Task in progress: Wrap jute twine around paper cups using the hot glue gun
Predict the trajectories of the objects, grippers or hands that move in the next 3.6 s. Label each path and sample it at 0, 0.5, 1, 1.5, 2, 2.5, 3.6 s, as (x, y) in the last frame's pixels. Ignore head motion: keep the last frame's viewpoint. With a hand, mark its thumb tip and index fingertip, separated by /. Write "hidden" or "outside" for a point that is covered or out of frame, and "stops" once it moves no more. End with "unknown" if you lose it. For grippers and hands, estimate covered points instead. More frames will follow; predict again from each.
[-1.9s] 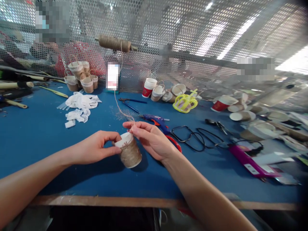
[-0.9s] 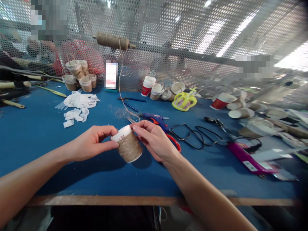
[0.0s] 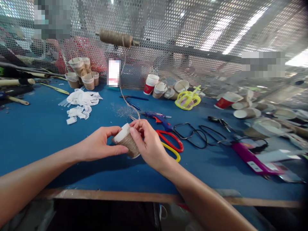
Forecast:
twine-wrapped paper cup: (128, 141) (128, 141) (127, 141) (128, 141) (133, 145) (133, 141) (134, 142)
jute twine strand: (121, 92) (121, 92) (120, 92) (118, 92) (119, 92) (118, 86) (117, 89)
left hand: (128, 148)/(126, 143) (127, 145)/(124, 146) (128, 147)/(126, 145) (125, 142)/(119, 145) (126, 146)/(122, 148) (125, 143)/(121, 146) (128, 143)/(124, 148)
right hand: (133, 129)/(134, 132) (133, 129)/(135, 133) (131, 130)/(134, 134) (128, 134)/(130, 137) (133, 126)/(128, 125) (138, 128)/(132, 128) (160, 116)/(159, 115)

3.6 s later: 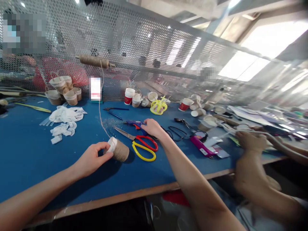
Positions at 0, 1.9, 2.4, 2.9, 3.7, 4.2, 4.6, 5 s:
twine-wrapped paper cup: (118, 150) (114, 144) stops
blue hot glue gun: (139, 125) hidden (139, 142) (139, 140) (140, 137) (139, 141) (137, 146) (138, 144)
left hand: (113, 151)/(110, 156) (109, 147)/(108, 150) (109, 146)/(114, 140) stops

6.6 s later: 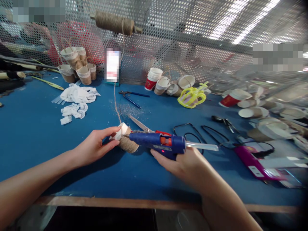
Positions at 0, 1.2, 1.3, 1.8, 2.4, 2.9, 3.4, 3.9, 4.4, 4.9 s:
twine-wrapped paper cup: (127, 139) (128, 139) (128, 140) (128, 140) (128, 141) (132, 146) (135, 149) (131, 146) (126, 148) (128, 147)
blue hot glue gun: (160, 142) (162, 125) (163, 120) (157, 112) (159, 116) (161, 120) stops
jute twine strand: (115, 89) (115, 89) (115, 89) (115, 89) (114, 82) (126, 83) (128, 81) (126, 81) stops
left hand: (118, 141)/(125, 130) (117, 141)/(122, 131) (117, 142)/(122, 131) (118, 142)/(123, 133) (118, 142)/(122, 141) (121, 147)/(123, 147) (120, 151)/(123, 152) (121, 156)/(123, 150) (124, 151)/(119, 152) (124, 152)/(118, 153)
right hand: (166, 148)/(152, 152) (153, 135)/(158, 140) (155, 130)/(159, 131) (155, 114)/(161, 121) (125, 114)/(127, 120) (138, 121)/(141, 127) (136, 125)/(140, 131) (137, 124)/(140, 132) (130, 131)/(133, 136) (130, 131)/(131, 134)

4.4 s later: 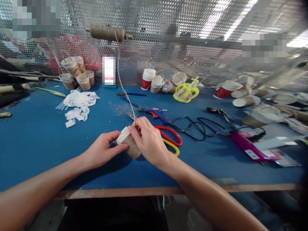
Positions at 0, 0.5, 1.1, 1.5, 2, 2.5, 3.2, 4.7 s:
twine-wrapped paper cup: (129, 142) (130, 142) (128, 141) (130, 136) (128, 137) (126, 130) (126, 132) (126, 133)
blue hot glue gun: (157, 115) (157, 115) (157, 115) (157, 115) (154, 110) (154, 117) (152, 125) (154, 124)
left hand: (127, 145)/(123, 147) (127, 146)/(122, 148) (127, 142)/(121, 147) (124, 140)/(118, 145) (122, 140)/(117, 145) (120, 133)/(116, 138) stops
right hand: (131, 126)/(134, 132) (131, 126)/(132, 129) (127, 132)/(131, 135) (154, 109)/(155, 111) (158, 116)/(158, 116) (147, 127)/(150, 131) (148, 134)/(157, 140) (149, 134)/(164, 143)

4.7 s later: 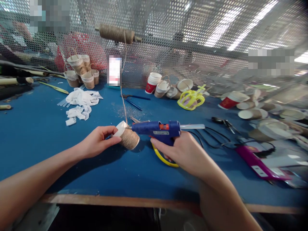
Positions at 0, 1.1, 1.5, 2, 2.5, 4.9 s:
twine-wrapped paper cup: (128, 136) (127, 135) (127, 136) (129, 140) (132, 144) (137, 136)
blue hot glue gun: (159, 130) (158, 127) (156, 122) (156, 112) (162, 117) (162, 117)
jute twine strand: (121, 83) (121, 83) (121, 83) (121, 83) (123, 79) (138, 74)
left hand: (122, 138)/(117, 142) (122, 137)/(119, 141) (122, 137)/(118, 141) (123, 141)/(118, 144) (125, 144)/(119, 148) unknown
right hand: (152, 140)/(168, 151) (151, 135)/(164, 146) (149, 131)/(153, 137) (158, 114)/(160, 115) (136, 114)/(133, 122) (142, 118)/(144, 126)

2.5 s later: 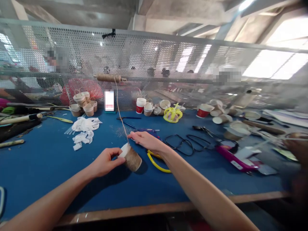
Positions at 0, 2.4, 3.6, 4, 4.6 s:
twine-wrapped paper cup: (131, 157) (135, 151) (138, 148) (138, 148) (136, 145)
jute twine strand: (118, 109) (126, 106) (125, 106) stops
right hand: (131, 133)/(130, 140) (135, 135)/(138, 141) (137, 134)/(138, 139) (136, 134)/(137, 138) (138, 132)/(139, 137)

